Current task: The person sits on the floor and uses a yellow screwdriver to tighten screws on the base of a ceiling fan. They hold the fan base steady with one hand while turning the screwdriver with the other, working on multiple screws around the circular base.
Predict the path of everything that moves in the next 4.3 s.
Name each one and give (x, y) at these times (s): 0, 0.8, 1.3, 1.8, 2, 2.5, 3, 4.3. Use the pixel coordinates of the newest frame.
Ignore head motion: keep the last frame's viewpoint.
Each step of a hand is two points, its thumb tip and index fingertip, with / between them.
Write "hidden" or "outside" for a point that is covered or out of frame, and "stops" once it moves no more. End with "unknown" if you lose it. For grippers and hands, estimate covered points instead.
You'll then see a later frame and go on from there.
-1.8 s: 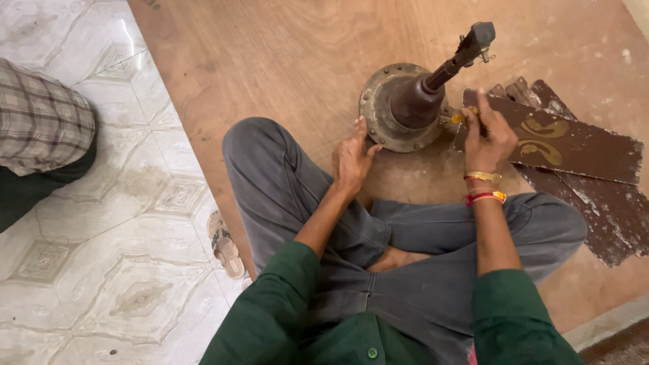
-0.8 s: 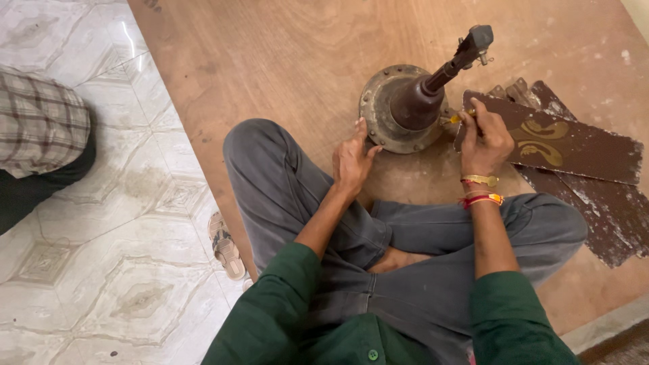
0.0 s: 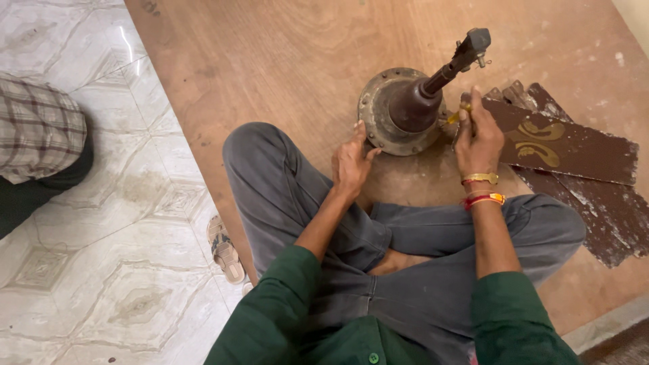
right hand: (464, 115)/(474, 89) (464, 112)/(472, 92) (459, 116)/(473, 98) (456, 113)/(467, 95) (464, 112)/(470, 94) (467, 119)/(471, 101) (462, 115)/(465, 106) (470, 104)/(478, 93)

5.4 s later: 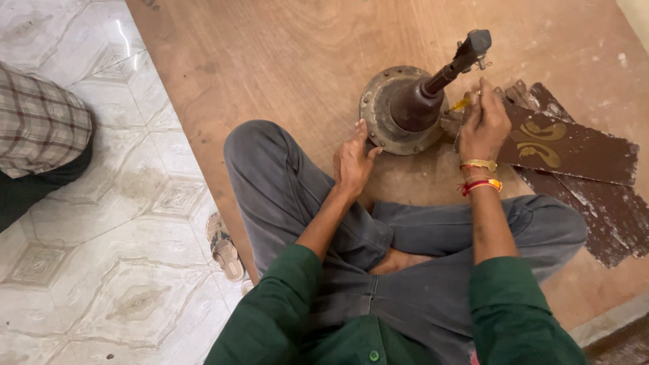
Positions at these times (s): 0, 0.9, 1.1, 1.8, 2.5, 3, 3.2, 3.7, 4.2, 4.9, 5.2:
yellow screwdriver: (461, 104) (462, 104) (459, 105) (459, 106) (457, 109) (452, 105) (457, 104) (452, 112) (456, 106) (449, 109) (446, 110)
right hand: (477, 96)/(484, 77) (475, 97)/(475, 84) (472, 98)/(474, 88) (466, 90)/(481, 100) (461, 98)/(476, 84) (461, 96)/(465, 98) (459, 92)/(476, 97) (458, 97)/(474, 115) (460, 105)/(461, 99) (467, 105)/(466, 101) (453, 101)/(459, 100)

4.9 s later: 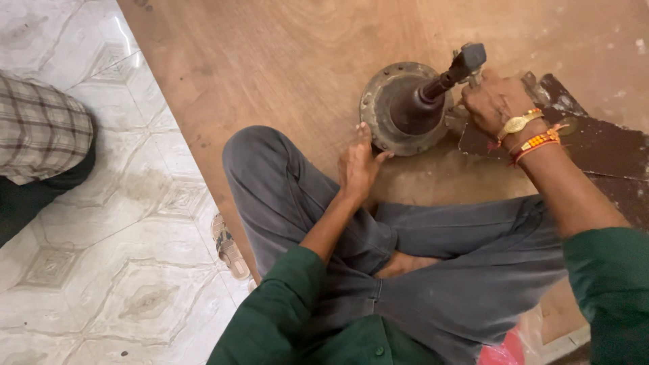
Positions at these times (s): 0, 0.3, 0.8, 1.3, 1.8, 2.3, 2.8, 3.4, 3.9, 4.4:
yellow screwdriver: (456, 105) (453, 106) (461, 111) (451, 159) (445, 164) (444, 164) (440, 162) (435, 157) stops
brown ceiling fan motor with downrod and one blade: (410, 107) (406, 108) (405, 108) (430, 116) (428, 116) (433, 120) (431, 118) (433, 117) (429, 128) (425, 129)
left hand: (393, 154)/(361, 119) (391, 155)/(359, 121) (390, 153)/(358, 120) (427, 123)/(396, 72) (450, 78)/(453, 43) (459, 96)/(457, 39) (472, 70)/(483, 49) (484, 105)/(490, 86) (511, 106)/(488, 100) (466, 84)/(455, 53)
right hand: (476, 100)/(475, 96) (460, 97)/(467, 95) (468, 103)/(475, 112) (442, 160)/(437, 172) (427, 161)/(431, 177) (429, 162)/(428, 170) (428, 154)/(427, 170) (427, 151)/(422, 162) stops

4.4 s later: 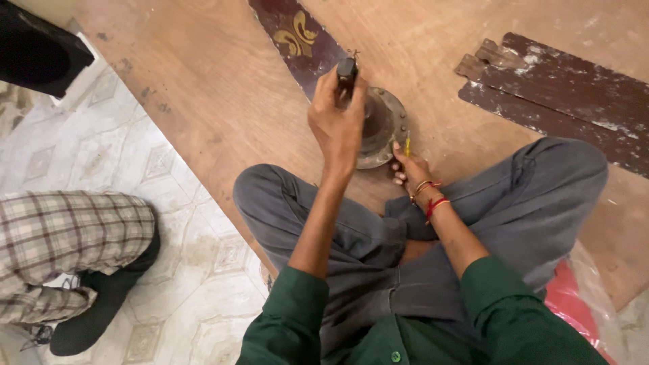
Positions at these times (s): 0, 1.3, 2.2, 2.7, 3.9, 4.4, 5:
yellow screwdriver: (408, 147) (412, 145) (537, 75) (570, 71) (489, 95) (448, 131) (454, 114)
paint-flecked brown fan blade: (580, 90) (580, 90) (580, 90) (593, 58) (574, 93) (559, 105) (559, 105)
paint-flecked brown fan blade: (558, 121) (558, 121) (558, 121) (559, 100) (584, 121) (549, 127) (549, 127)
left hand: (361, 75)/(344, 56) (362, 100)/(354, 87) (380, 118)/(334, 85) (370, 148)/(332, 119) (372, 162)/(340, 130) (371, 166)/(340, 134) (372, 165)/(317, 138)
right hand: (395, 144)/(398, 157) (400, 140)/(406, 159) (534, 81)/(536, 73) (538, 90)/(588, 51) (484, 98)/(484, 72) (444, 144)/(442, 123) (461, 107)/(471, 92)

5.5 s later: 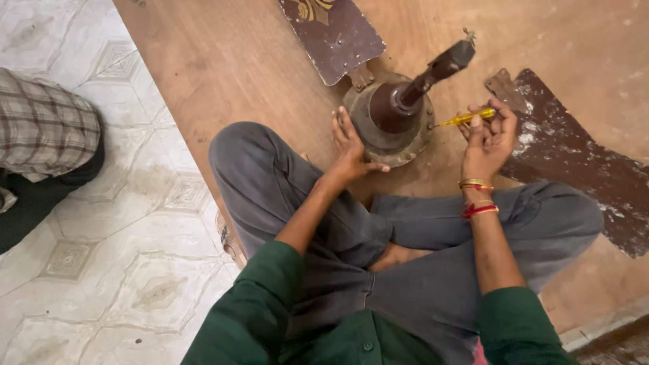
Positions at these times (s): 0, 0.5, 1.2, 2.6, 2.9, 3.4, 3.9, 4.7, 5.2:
yellow screwdriver: (467, 119) (458, 123) (458, 117) (445, 123) (450, 124) (446, 125) (450, 126) (450, 123) (442, 118)
left hand: (389, 172)/(337, 109) (384, 168)/(340, 102) (387, 167)/(340, 100) (385, 167)/(345, 97) (386, 168)/(345, 97) (386, 167)/(341, 99) (387, 167)/(343, 100) (386, 167)/(342, 99) (385, 174)/(338, 104)
right hand: (477, 117)/(493, 102) (468, 126)/(486, 113) (464, 117)/(482, 104) (456, 120)/(457, 110) (462, 122)/(468, 107) (459, 122)/(467, 110) (460, 122)/(469, 113) (459, 123)/(464, 105) (452, 114)/(460, 94)

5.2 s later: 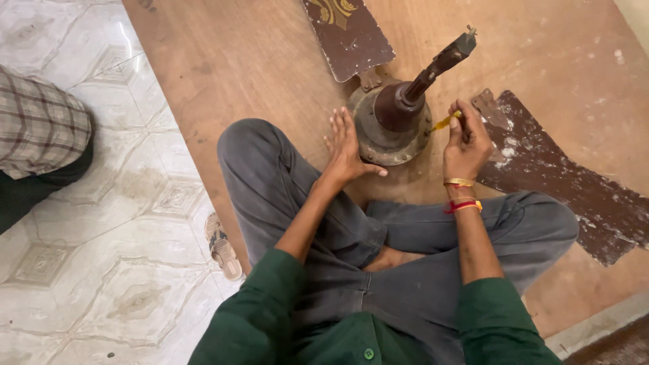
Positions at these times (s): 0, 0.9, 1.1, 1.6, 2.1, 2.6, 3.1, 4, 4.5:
yellow screwdriver: (443, 123) (449, 125) (445, 124) (446, 122) (454, 111) (454, 112) (451, 111) stops
left hand: (386, 176)/(341, 108) (358, 150)/(359, 110) (358, 150)/(359, 111) (357, 147)/(358, 110) (355, 152)/(357, 111) stops
right hand: (452, 119)/(460, 101) (460, 122)/(467, 105) (452, 123)/(462, 106) (454, 122)/(464, 104) (464, 103)/(477, 93) (464, 102)/(476, 99) (457, 100)/(472, 96) (447, 106)/(455, 93) (451, 106)/(458, 91)

